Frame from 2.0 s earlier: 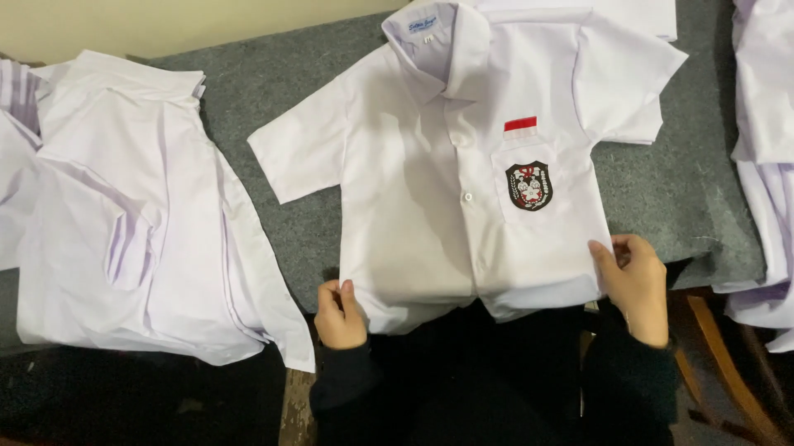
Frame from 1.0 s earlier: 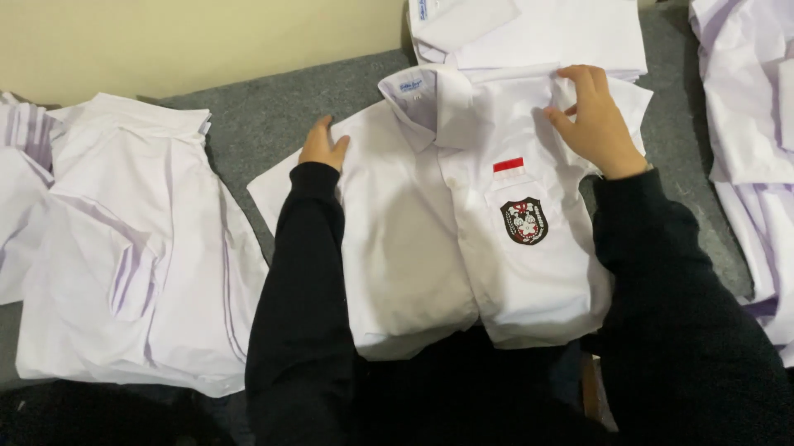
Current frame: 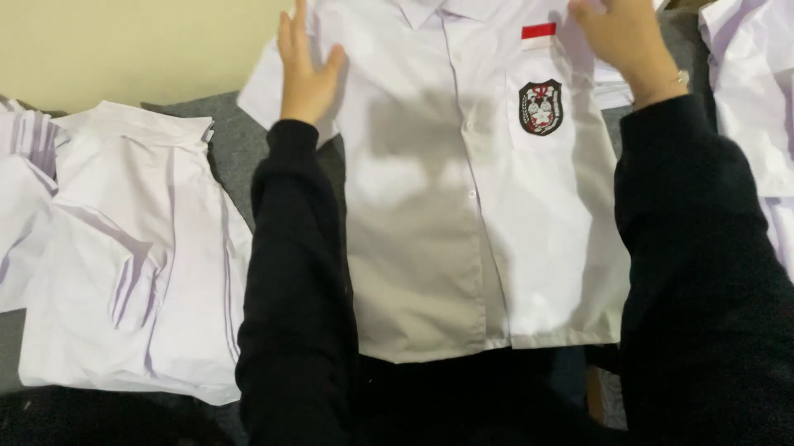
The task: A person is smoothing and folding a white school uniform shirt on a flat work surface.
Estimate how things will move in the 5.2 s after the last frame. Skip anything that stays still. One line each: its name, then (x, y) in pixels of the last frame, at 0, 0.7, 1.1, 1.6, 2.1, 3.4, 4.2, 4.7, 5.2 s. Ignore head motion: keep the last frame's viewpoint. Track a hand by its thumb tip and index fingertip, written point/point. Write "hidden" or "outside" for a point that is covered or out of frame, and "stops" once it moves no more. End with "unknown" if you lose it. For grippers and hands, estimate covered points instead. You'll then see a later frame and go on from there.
left hand: (336, 51)/outside (466, 207)/(459, 194) (472, 201)/(467, 196) (473, 203)/(468, 199) (474, 201)/(470, 196) (474, 196)/(467, 194) (471, 195)/(463, 195) (469, 196)/(462, 194) (463, 198)/(460, 191)
right hand: (582, 4)/outside (469, 200)/(485, 196) (484, 192)/(483, 190) (479, 193)/(475, 191) (479, 196)/(478, 193) (471, 204)/(476, 198) (475, 209)/(476, 198) stops

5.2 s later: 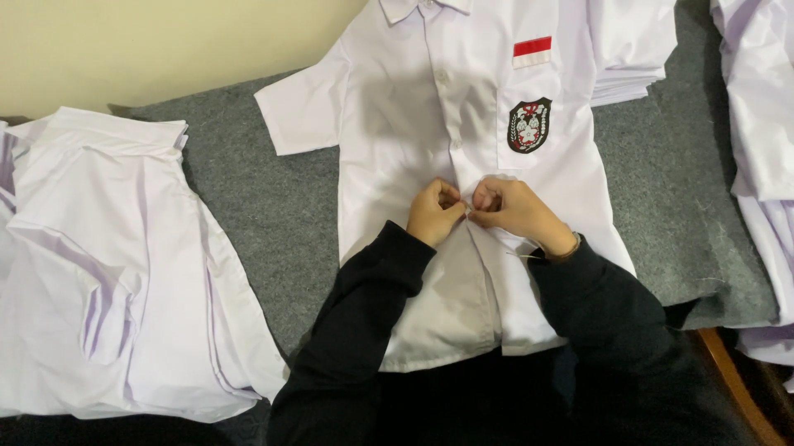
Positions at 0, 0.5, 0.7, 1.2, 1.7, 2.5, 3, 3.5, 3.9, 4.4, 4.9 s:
left hand: (459, 204)/(456, 196) (472, 209)/(453, 190) (472, 206)/(454, 191) (465, 211)/(450, 196) (465, 209)/(454, 192) (467, 196)/(469, 165) (465, 190)/(451, 158) (465, 188)/(444, 157) (439, 167)/(427, 153) (411, 175)/(405, 163) (353, 322)/(338, 322)
right hand: (470, 219)/(475, 207) (471, 216)/(473, 208) (473, 208)/(472, 210) (474, 206)/(476, 209) (471, 201)/(476, 206) (465, 206)/(480, 203) (466, 208)/(482, 206) (464, 218)/(480, 213) (589, 130)/(612, 122) (588, 137)/(593, 148) (639, 269)/(661, 265)

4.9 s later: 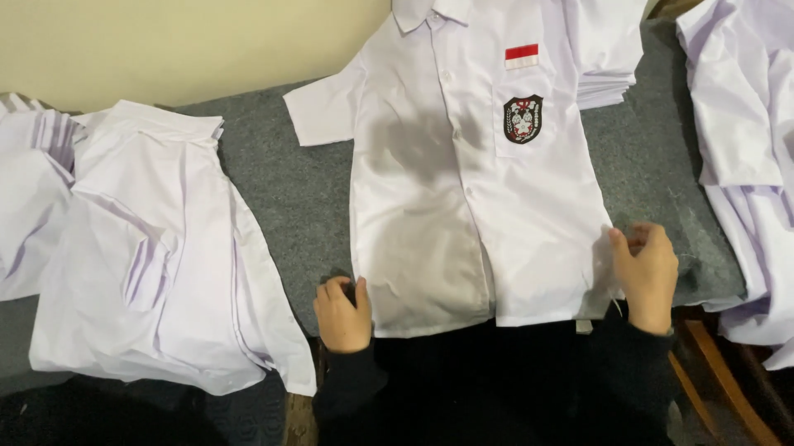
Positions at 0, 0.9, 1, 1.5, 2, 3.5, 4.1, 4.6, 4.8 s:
left hand: (361, 282)/(347, 284) (375, 320)/(357, 331) (375, 324)/(358, 328) (369, 324)/(340, 319) (464, 285)/(459, 280) (478, 263)/(474, 261) stops
right hand: (613, 229)/(635, 228) (606, 287)/(630, 289) (607, 287)/(625, 294) (607, 286)/(644, 285) (503, 275)/(513, 270) (488, 266)/(488, 262) (481, 267)/(485, 259) stops

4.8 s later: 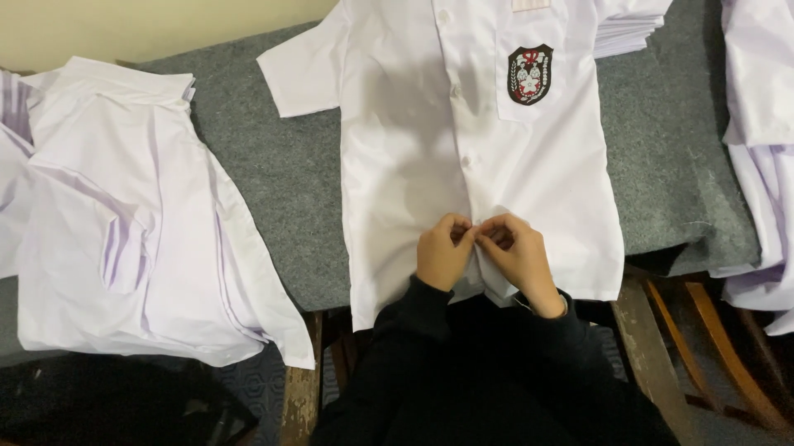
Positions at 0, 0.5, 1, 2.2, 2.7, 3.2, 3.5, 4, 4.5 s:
left hand: (477, 229)/(469, 230) (473, 228)/(467, 226) (474, 226)/(470, 227) (470, 229)/(453, 222) (471, 228)/(453, 219) (475, 237)/(455, 221) (474, 237)/(454, 221) stops
right hand: (475, 240)/(482, 230) (480, 236)/(481, 227) (480, 231)/(482, 225) (475, 234)/(480, 229) (475, 233)/(480, 228) (477, 224)/(476, 224) (477, 227)/(478, 223) (474, 225)/(475, 222) (482, 225)/(479, 222)

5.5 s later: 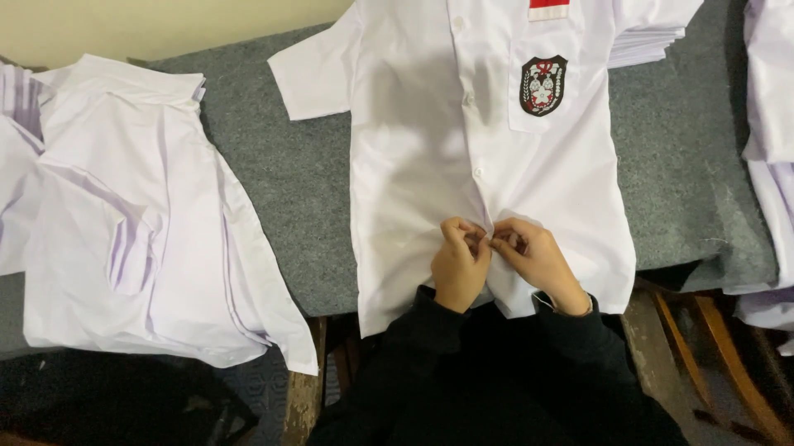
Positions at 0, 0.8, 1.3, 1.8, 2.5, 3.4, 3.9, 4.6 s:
left hand: (485, 242)/(468, 228) (481, 242)/(469, 225) (475, 239)/(466, 226) (359, 287)/(354, 300) (365, 326)/(355, 324) (433, 321)/(431, 313) (448, 343)/(457, 330) (486, 320)/(473, 325)
right hand: (492, 245)/(487, 231) (487, 251)/(491, 235) (488, 238)/(489, 236) (610, 268)/(644, 244) (623, 297)/(638, 305) (606, 297)/(638, 280) (597, 299)/(616, 317) (595, 297)/(614, 300)

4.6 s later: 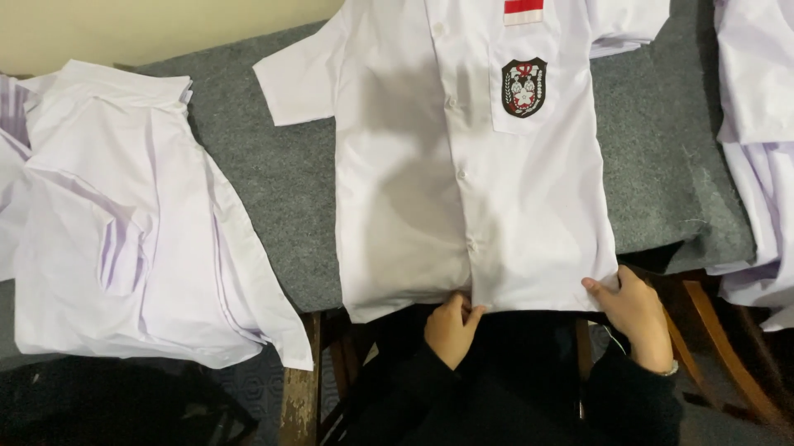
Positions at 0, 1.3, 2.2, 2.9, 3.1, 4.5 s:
left hand: (482, 308)/(469, 313) (468, 253)/(469, 229) (336, 314)/(326, 310) (367, 38)/(361, 29) outside outside
right hand: (587, 279)/(605, 282) (580, 271)/(603, 268) (647, 284)/(659, 304) (591, 265)/(597, 268) (590, 265)/(593, 269) (573, 275)/(571, 275)

